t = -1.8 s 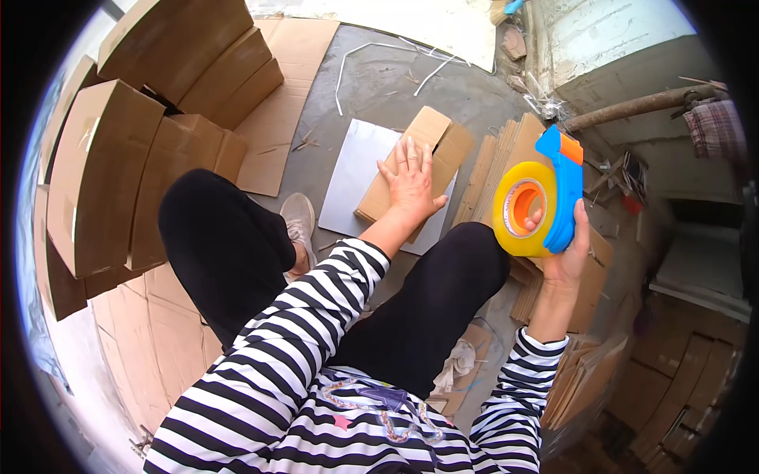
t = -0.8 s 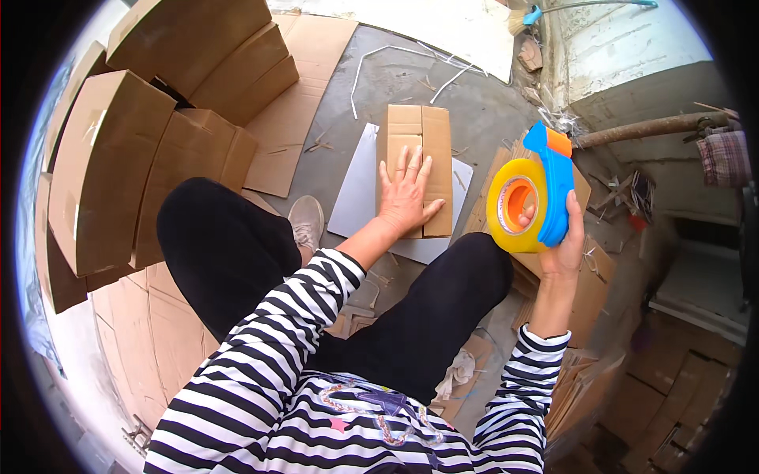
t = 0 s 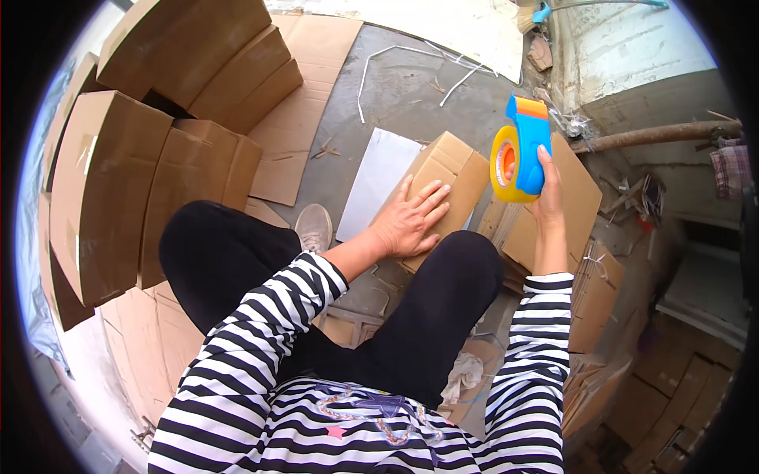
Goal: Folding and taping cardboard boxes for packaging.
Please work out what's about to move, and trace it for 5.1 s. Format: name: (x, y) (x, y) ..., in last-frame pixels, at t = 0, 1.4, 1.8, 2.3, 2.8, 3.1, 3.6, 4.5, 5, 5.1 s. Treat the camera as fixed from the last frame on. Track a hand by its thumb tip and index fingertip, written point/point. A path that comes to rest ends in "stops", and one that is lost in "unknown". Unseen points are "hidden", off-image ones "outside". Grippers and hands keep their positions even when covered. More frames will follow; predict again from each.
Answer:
small brown cardboard box: (434, 197) (424, 204) (424, 204) (424, 204) (424, 204) (424, 204) (424, 201) (417, 192) (429, 195) (428, 194)
blue and orange tape dispenser with tape roll: (519, 153) (476, 172) (476, 172) (472, 169) (486, 191) (483, 192) (487, 192) (478, 186) stops
left hand: (436, 237)/(445, 204) (434, 135)/(439, 157) (444, 141)/(442, 158) (438, 139)/(440, 148) (427, 143)/(430, 150) (429, 147)/(429, 154) (426, 156)/(417, 163) (442, 199)/(415, 158) (437, 205)/(413, 161) (438, 203)/(413, 160)
right hand: (543, 148)/(522, 152) (486, 152)/(483, 165) (488, 156)/(483, 167) (483, 153)/(482, 169) (495, 175)/(494, 192) (493, 174)/(492, 189) (493, 174)/(493, 190) (483, 164)/(483, 185) (471, 162)/(471, 180) (470, 163)/(469, 182)

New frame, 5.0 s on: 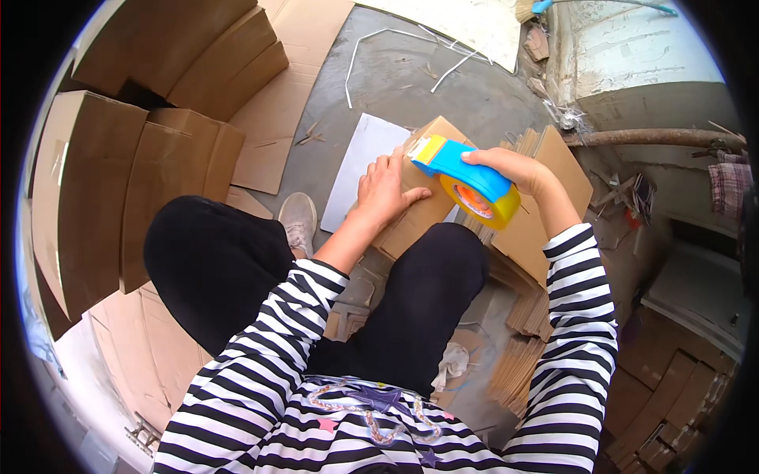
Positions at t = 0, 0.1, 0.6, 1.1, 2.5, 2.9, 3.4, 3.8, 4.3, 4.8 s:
small brown cardboard box: (419, 186) (418, 185) (420, 184) (426, 183) (407, 172) (409, 175) (411, 174) (407, 174) stops
blue and orange tape dispenser with tape roll: (468, 181) (470, 182) (498, 211) (492, 226) (456, 231) (454, 249) (442, 221) (492, 249) (552, 236) (552, 236)
left hand: (427, 196)/(402, 150) (427, 195)/(403, 149) (423, 190)/(406, 145) (420, 191)/(420, 154) (411, 208)/(429, 161) (407, 209)/(428, 162) (414, 208)/(435, 163) unknown
right hand: (465, 155)/(463, 172) (464, 155)/(462, 174) (494, 194)/(490, 209) (493, 213)/(487, 222) (467, 234)/(452, 234) (459, 242)/(454, 247) (432, 194)/(426, 205) (498, 243)/(488, 253) (525, 195)/(545, 197) (471, 167)/(483, 153)

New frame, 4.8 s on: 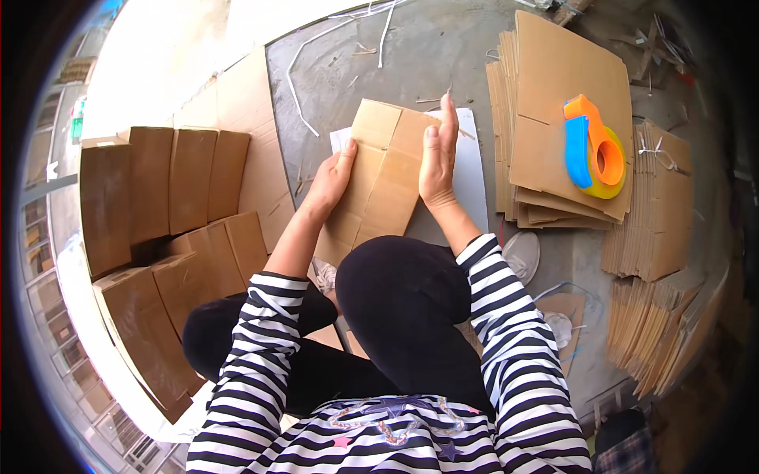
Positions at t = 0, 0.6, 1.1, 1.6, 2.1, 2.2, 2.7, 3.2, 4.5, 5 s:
small brown cardboard box: (377, 181) (386, 180) (395, 185) (392, 196) (388, 210) stops
blue and orange tape dispenser with tape roll: (593, 150) (593, 150) (590, 141) (642, 149) (478, 313) (467, 347) (466, 342) (439, 337) (411, 307) (453, 315)
left hand: (351, 143)/(360, 156) (345, 140)/(357, 157) (350, 212)/(362, 216) unknown
right hand: (432, 131)/(445, 102) (447, 153)/(453, 144) (565, 148)/(593, 148) (670, 139)/(649, 126) (634, 290)/(548, 250) (596, 341)/(520, 276) (563, 359)/(508, 278) (480, 366)/(478, 277) (445, 281)/(442, 271) (507, 309)/(493, 277)

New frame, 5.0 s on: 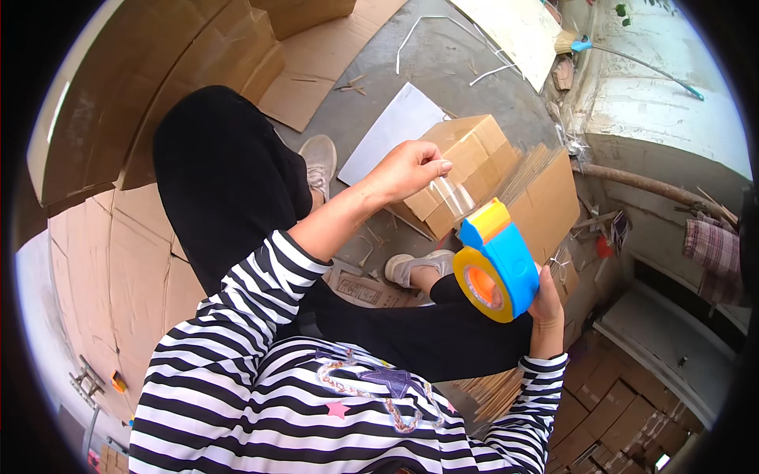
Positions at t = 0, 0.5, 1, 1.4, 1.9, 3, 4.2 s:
small brown cardboard box: (453, 175) (453, 175) (453, 175) (453, 175) (453, 175) (469, 175) (465, 177)
blue and orange tape dispenser with tape roll: (495, 263) (496, 251) (486, 243) (479, 239) (479, 239) (470, 236) (466, 244)
left hand: (449, 167)/(441, 175) (420, 142)/(414, 148) (414, 153)/(411, 155) (417, 165)/(416, 170) (420, 167)/(408, 151) (435, 209)/(455, 187) (437, 214)/(457, 186)
right hand: (543, 269)/(503, 257) (515, 254)/(500, 252) (498, 244)/(491, 249) (487, 237)/(482, 244) (488, 236)/(480, 241) (479, 237)/(465, 237) (455, 224)/(452, 232)

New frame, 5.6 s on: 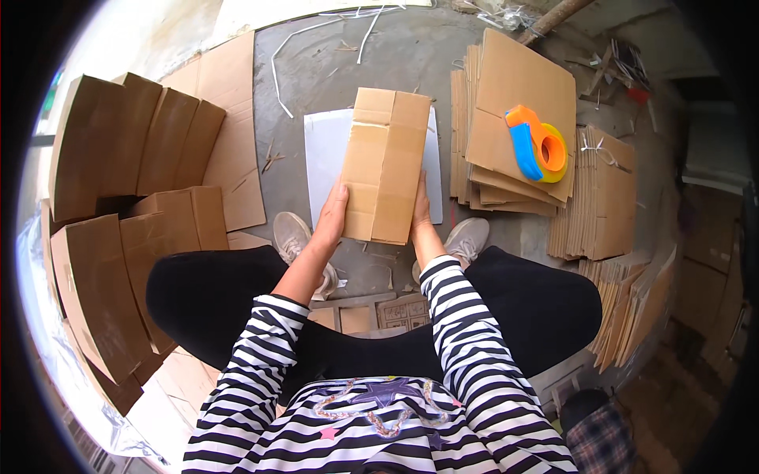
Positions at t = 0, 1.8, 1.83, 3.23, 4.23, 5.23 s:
small brown cardboard box: (384, 165) (371, 193) (361, 192) stops
blue and orange tape dispenser with tape roll: (536, 147) (536, 147) (536, 147) (453, 251) (446, 246) (432, 235)
left hand: (343, 185)/(348, 175) (310, 150)/(288, 147) (303, 152)/(281, 151) (322, 246)/(364, 249) (333, 213)/(359, 222) (335, 215)/(337, 219)
right hand: (425, 168)/(405, 161) (456, 139)/(458, 129) (473, 129)/(477, 122) (470, 296)/(438, 225) (469, 205)/(430, 226) (410, 269)/(415, 231)

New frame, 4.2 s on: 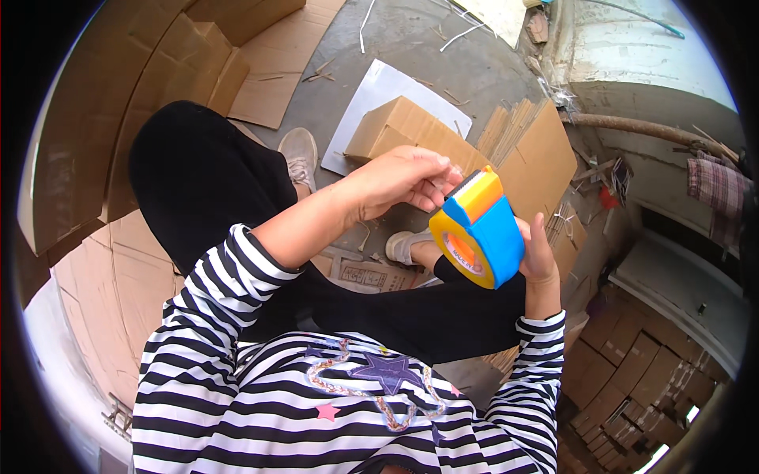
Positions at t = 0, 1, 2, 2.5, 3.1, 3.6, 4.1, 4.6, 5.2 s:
blue and orange tape dispenser with tape roll: (477, 231) (470, 218) (492, 195) (473, 174) (469, 170) (470, 169) (461, 169) (438, 164) (459, 221)
left hand: (450, 161)/(456, 180) (457, 165)/(446, 168) (371, 109)/(368, 118) (357, 103)/(357, 109) (381, 124)/(378, 129) (408, 131)/(388, 118) (407, 120)/(384, 105) (423, 94)/(407, 84) (422, 96)/(404, 88)
right hand: (537, 212)/(483, 211) (482, 235)/(465, 208) (503, 191)/(495, 192) (473, 163)/(475, 174) (455, 153)/(472, 167) (453, 151)/(471, 167) (468, 161)/(468, 164) (448, 132)/(430, 157) (473, 211)/(460, 226)

